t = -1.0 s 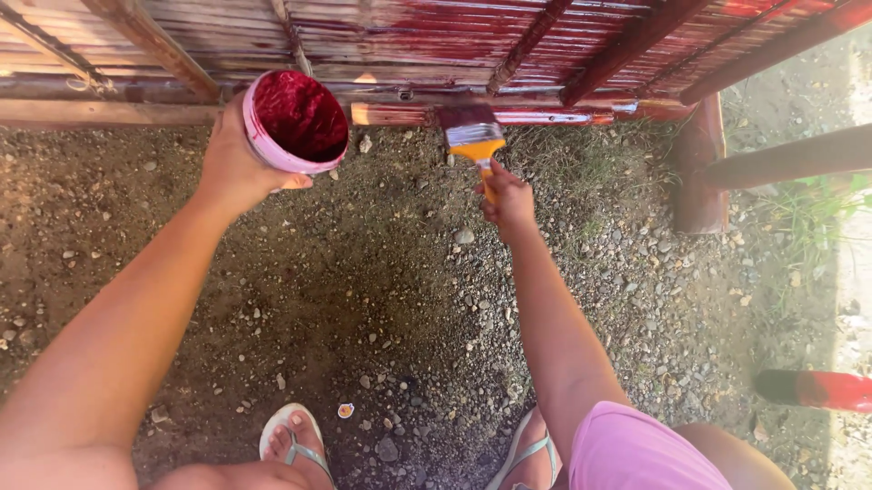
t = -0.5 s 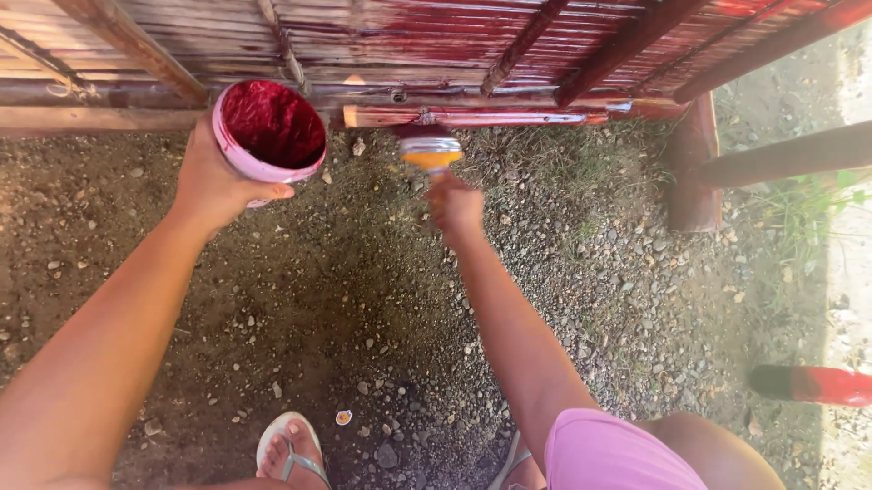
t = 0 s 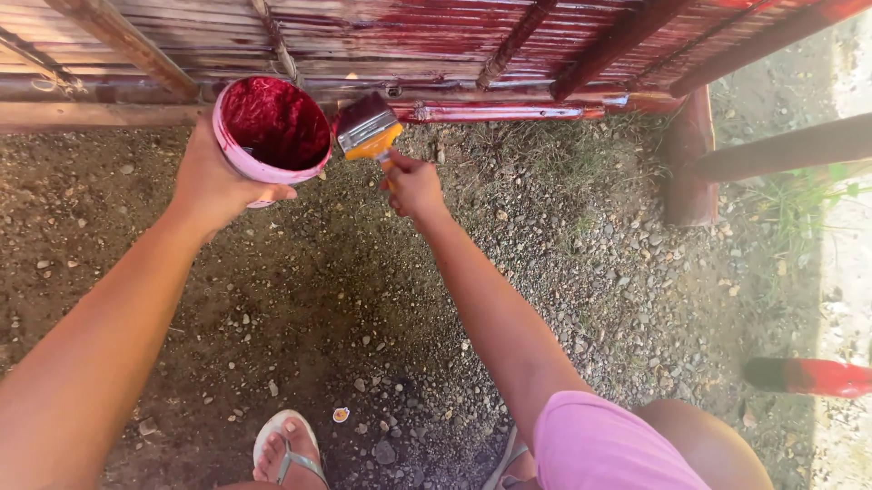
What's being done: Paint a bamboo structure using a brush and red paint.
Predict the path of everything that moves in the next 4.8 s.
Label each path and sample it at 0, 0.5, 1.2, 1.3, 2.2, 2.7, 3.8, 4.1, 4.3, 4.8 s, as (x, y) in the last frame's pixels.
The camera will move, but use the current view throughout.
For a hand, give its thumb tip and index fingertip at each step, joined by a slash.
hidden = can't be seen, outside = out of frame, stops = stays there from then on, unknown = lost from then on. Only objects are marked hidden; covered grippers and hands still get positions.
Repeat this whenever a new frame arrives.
pink tub of red paint: (271, 132) (289, 136) (262, 125) (245, 125) (246, 118) (248, 121) (243, 122) (236, 115) (243, 102) (254, 102)
paintbrush with yellow handle: (372, 137) (433, 140) (380, 128) (355, 135) (372, 124) (404, 134) (360, 130) (390, 120) (365, 89) (420, 106)
left hand: (291, 201)/(238, 105) (309, 202)/(258, 110) (290, 192)/(234, 101) (281, 198)/(215, 95) (280, 189)/(215, 85) (283, 194)/(214, 84) (278, 200)/(219, 88) (278, 194)/(203, 73) (287, 187)/(194, 60) (294, 183)/(215, 64)
right hand: (394, 166)/(390, 154) (434, 169)/(434, 165) (386, 152)/(390, 138) (376, 152)/(375, 135) (384, 160)/(380, 133) (404, 163)/(410, 148) (367, 144)/(370, 136) (420, 138)/(424, 127) (417, 107)/(419, 102) (452, 108)/(456, 105)

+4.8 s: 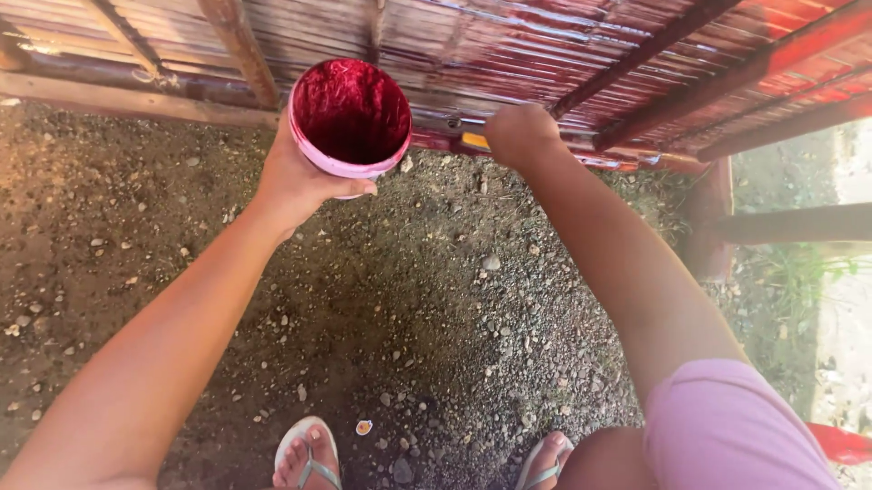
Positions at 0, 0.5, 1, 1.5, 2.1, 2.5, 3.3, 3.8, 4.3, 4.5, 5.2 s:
pink tub of red paint: (350, 120) (359, 127) (360, 126) (357, 128) (406, 146) (398, 156) (466, 152) (451, 158) (465, 167) (463, 171) (475, 182)
paintbrush with yellow handle: (473, 139) (455, 136) (452, 132) (483, 126) (471, 133) (607, 158) (567, 173) (575, 181) (487, 177) (596, 191) (588, 164)
left hand: (372, 196)/(321, 83) (376, 200)/(333, 95) (377, 199)/(337, 100) (377, 202)/(335, 97) (417, 217)/(393, 117) (412, 221)/(394, 132) (477, 217)/(458, 134) (464, 224)/(455, 141) (476, 233)/(469, 156) (478, 238)/(463, 154) (482, 247)/(480, 177)
right hand: (503, 144)/(505, 142) (479, 134)/(478, 128) (487, 134)/(486, 127) (524, 134)/(528, 132) (512, 156)/(513, 157) (637, 180)/(631, 174) (568, 192)/(568, 189) (574, 203)/(574, 194) (518, 201)/(505, 192) (591, 209)/(592, 204) (594, 183)/(588, 179)

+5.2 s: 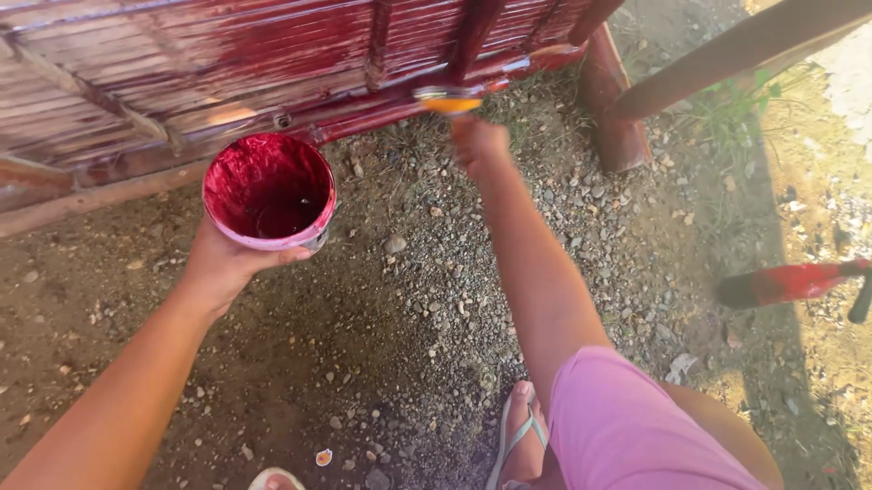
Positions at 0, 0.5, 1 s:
pink tub of red paint: (270, 193) (261, 205) (208, 200)
paintbrush with yellow handle: (450, 103) (406, 98) (259, 138)
left hand: (307, 259)/(282, 182) (297, 272)/(257, 185) (253, 259)/(182, 178)
right hand: (463, 121)/(457, 119) (417, 113)/(418, 112) (280, 176)/(276, 163)

